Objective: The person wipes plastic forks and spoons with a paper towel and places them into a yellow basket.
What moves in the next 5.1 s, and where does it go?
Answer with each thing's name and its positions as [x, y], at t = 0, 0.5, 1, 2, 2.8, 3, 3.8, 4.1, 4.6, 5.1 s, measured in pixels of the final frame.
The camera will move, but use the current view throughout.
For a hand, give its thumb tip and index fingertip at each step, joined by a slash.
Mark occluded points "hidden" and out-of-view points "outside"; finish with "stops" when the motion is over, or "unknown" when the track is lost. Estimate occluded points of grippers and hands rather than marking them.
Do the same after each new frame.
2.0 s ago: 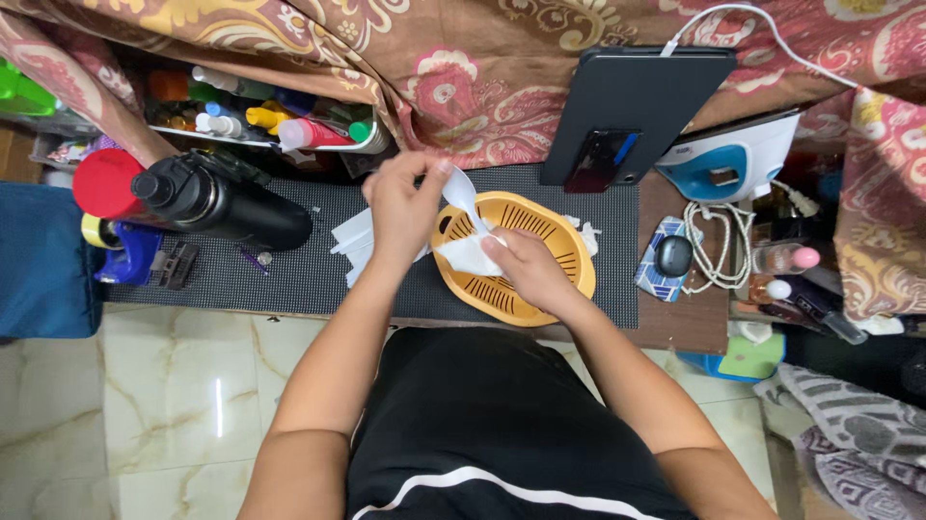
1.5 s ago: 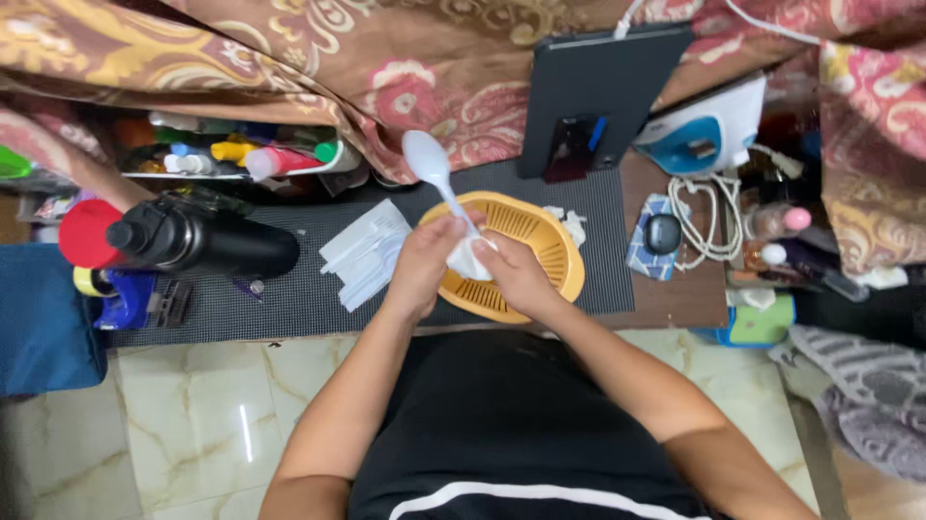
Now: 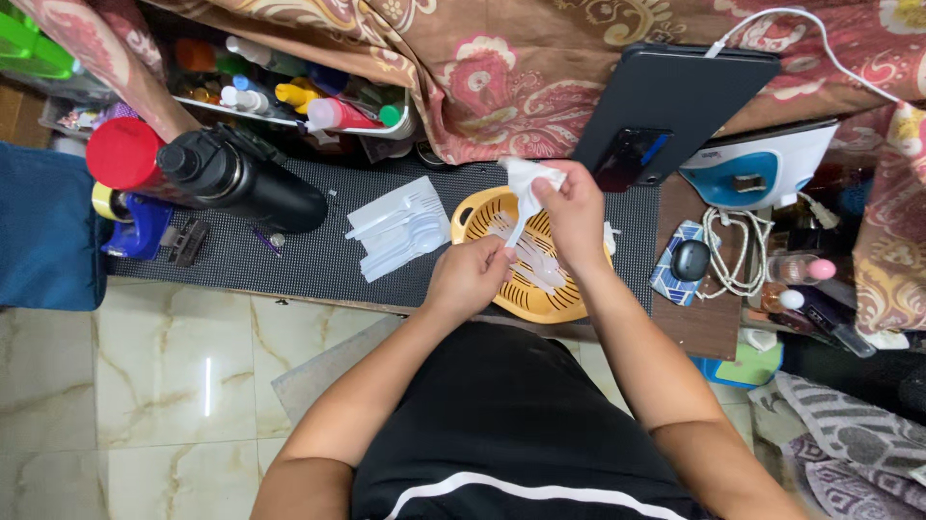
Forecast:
white plastic spoon: [518, 227] [509, 223] [512, 225] [458, 210] [385, 222] [392, 215] [394, 224] stops
crumpled white paper towel: [531, 179] [531, 173] [563, 170] [466, 242] [485, 248] [499, 257] [613, 251] [628, 263] [555, 232] [571, 185]
white plastic fork: hidden hidden hidden hidden hidden hidden hidden [543, 246] [545, 264] [507, 234]
left hand: [512, 251]/[512, 259] [499, 249]/[497, 255] [500, 242]/[493, 250] [425, 178]/[422, 183] [415, 214]/[409, 212] [414, 210]/[408, 208] [525, 246]/[529, 242] [530, 245]/[528, 244] [538, 255]/[545, 280] [496, 240]/[502, 267]
right hand: [535, 184]/[537, 172] [533, 177]/[536, 170] [582, 168]/[582, 156] [471, 228]/[476, 236] [491, 241]/[487, 243] [505, 249]/[500, 252] [636, 252]/[620, 245] [653, 261]/[636, 253] [564, 238]/[545, 231] [568, 195]/[564, 191]

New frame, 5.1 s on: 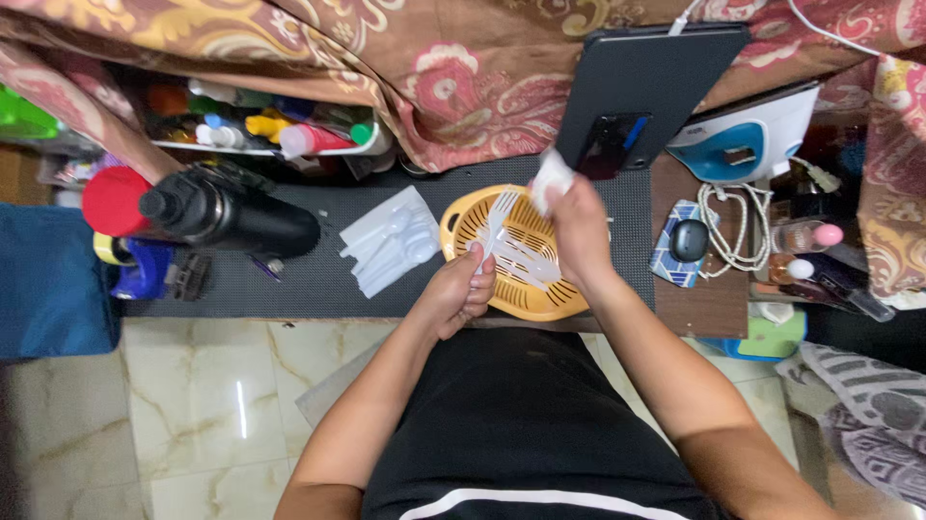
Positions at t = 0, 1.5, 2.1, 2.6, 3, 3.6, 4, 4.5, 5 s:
crumpled white paper towel: [550, 179] [557, 206] [526, 213] [512, 218] [492, 224] [508, 201] [495, 211] [493, 248] [513, 235]
white plastic fork: [491, 237] [520, 200] [510, 209] [515, 182] [467, 190] [497, 202] [491, 232] [474, 219] [367, 249]
left hand: [480, 244]/[490, 270] [500, 212]/[509, 242] [490, 219]/[504, 250] [506, 234]/[520, 248] [475, 205]/[487, 196] [496, 212]/[503, 217] [477, 214]/[491, 209] [446, 193]/[467, 190] [393, 236]/[392, 217]
right hand: [549, 190]/[545, 186] [560, 206]/[550, 192] [535, 203]/[520, 192] [516, 199]/[509, 201] [495, 213]/[497, 223] [510, 194]/[498, 195] [490, 205]/[491, 199] [501, 256]/[502, 244] [510, 241]/[511, 228]

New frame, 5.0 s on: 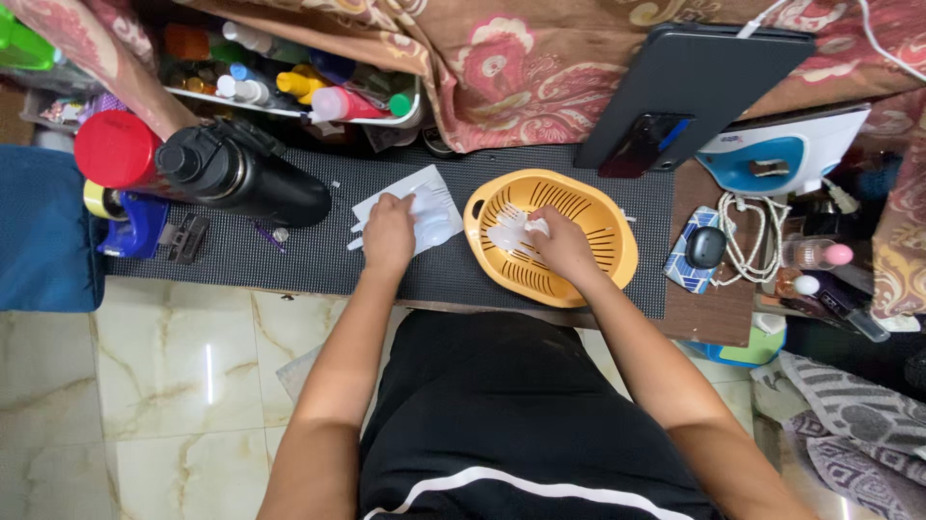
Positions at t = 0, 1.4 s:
crumpled white paper towel: [535, 227] [670, 212]
left hand: [411, 216]/[412, 196] [564, 236]/[559, 236]
right hand: [532, 232]/[533, 220] [646, 196]/[655, 201]

